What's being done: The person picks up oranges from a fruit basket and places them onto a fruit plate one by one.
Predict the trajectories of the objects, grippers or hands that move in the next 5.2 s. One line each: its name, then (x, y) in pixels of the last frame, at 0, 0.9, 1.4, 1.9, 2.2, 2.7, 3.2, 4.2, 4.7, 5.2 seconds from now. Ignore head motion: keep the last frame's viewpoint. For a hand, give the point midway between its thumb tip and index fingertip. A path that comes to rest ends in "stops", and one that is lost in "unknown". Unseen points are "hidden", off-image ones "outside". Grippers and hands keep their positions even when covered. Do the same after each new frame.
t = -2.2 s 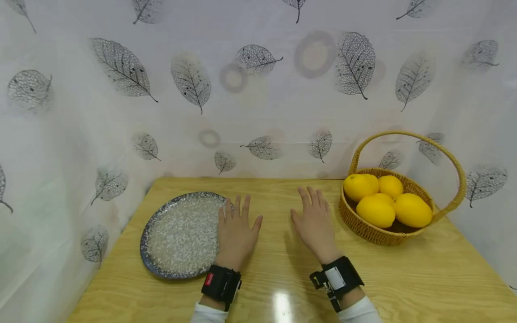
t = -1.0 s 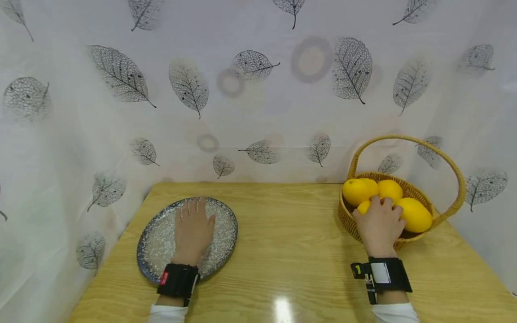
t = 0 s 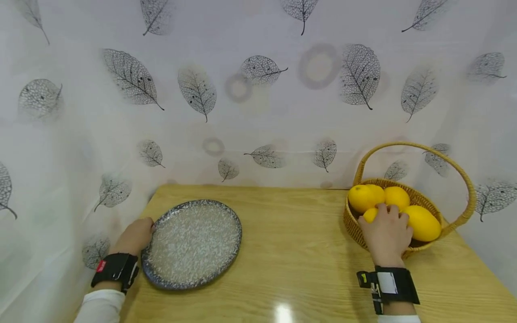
speckled ceramic plate: (192, 244) (210, 247) (231, 252) (258, 263) (270, 265) (283, 268) stops
yellow orange: (380, 221) (380, 221) (380, 221) (380, 221) (380, 221) (380, 221) (380, 221) (382, 219) (378, 211) (342, 207)
left hand: (151, 230) (172, 232) (194, 232) (220, 235) (232, 236) (241, 239) stops
right hand: (370, 213) (370, 213) (370, 213) (371, 214) (371, 213) (370, 215) (369, 216) (371, 213) (369, 204) (331, 203)

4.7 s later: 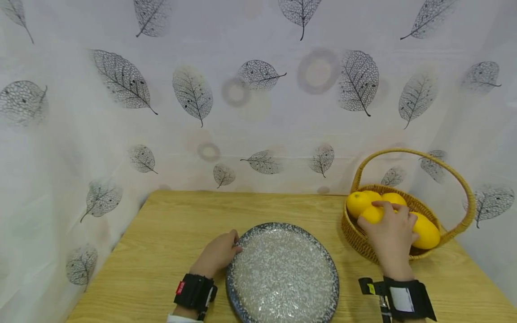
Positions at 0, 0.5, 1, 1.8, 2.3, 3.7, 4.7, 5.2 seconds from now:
yellow orange: (377, 218) (342, 214) (290, 224) (279, 231) stops
right hand: (368, 211) (330, 210) (279, 222) (271, 229) (274, 228) (295, 213) (379, 204) (406, 218)

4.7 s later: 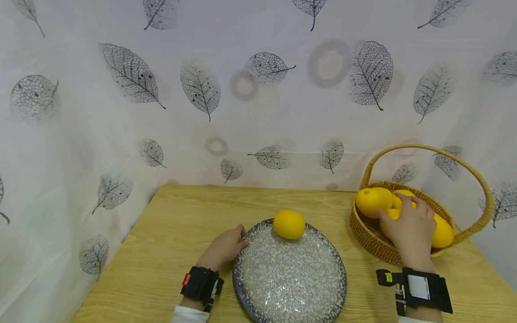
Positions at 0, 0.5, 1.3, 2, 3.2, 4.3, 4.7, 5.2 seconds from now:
yellow orange: (432, 230) (429, 228) (426, 227) (425, 223) (362, 202) (262, 239) (259, 243) (258, 245)
right hand: (390, 202) (419, 216) (422, 221) (420, 216) (355, 198) (253, 239) (250, 248) (250, 250)

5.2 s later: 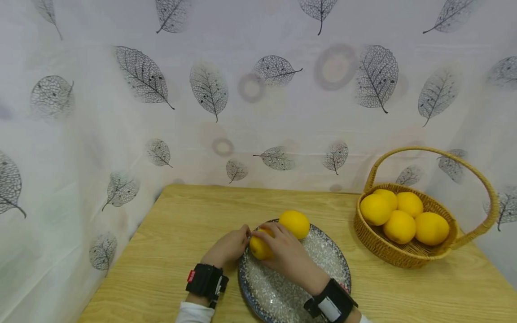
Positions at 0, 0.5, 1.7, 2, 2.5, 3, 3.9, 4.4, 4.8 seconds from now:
right hand: (256, 249) (258, 247) (256, 246) (259, 244) (260, 243) (279, 222) (359, 190) (371, 196) (366, 201)

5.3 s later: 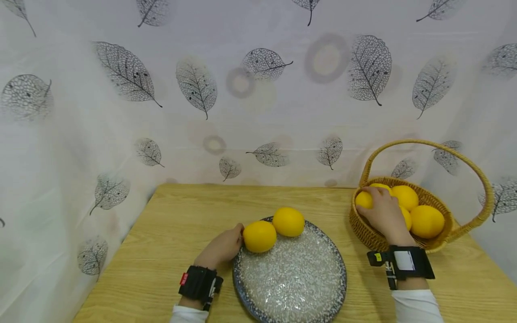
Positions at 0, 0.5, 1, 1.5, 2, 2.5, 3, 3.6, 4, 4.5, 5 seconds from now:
yellow orange: (370, 202) (370, 201) (369, 196) (349, 191) (286, 224) (258, 265) (255, 272) (253, 272) stops
right hand: (361, 198) (363, 197) (363, 190) (342, 187) (276, 225) (246, 270) (243, 279) stops

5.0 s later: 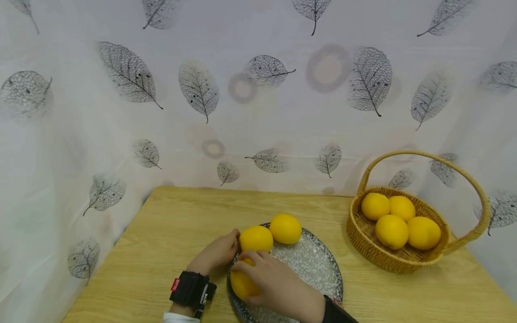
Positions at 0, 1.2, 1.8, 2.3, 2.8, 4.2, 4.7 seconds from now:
right hand: (236, 287) (237, 289) (243, 276) (314, 212) (381, 187) unknown

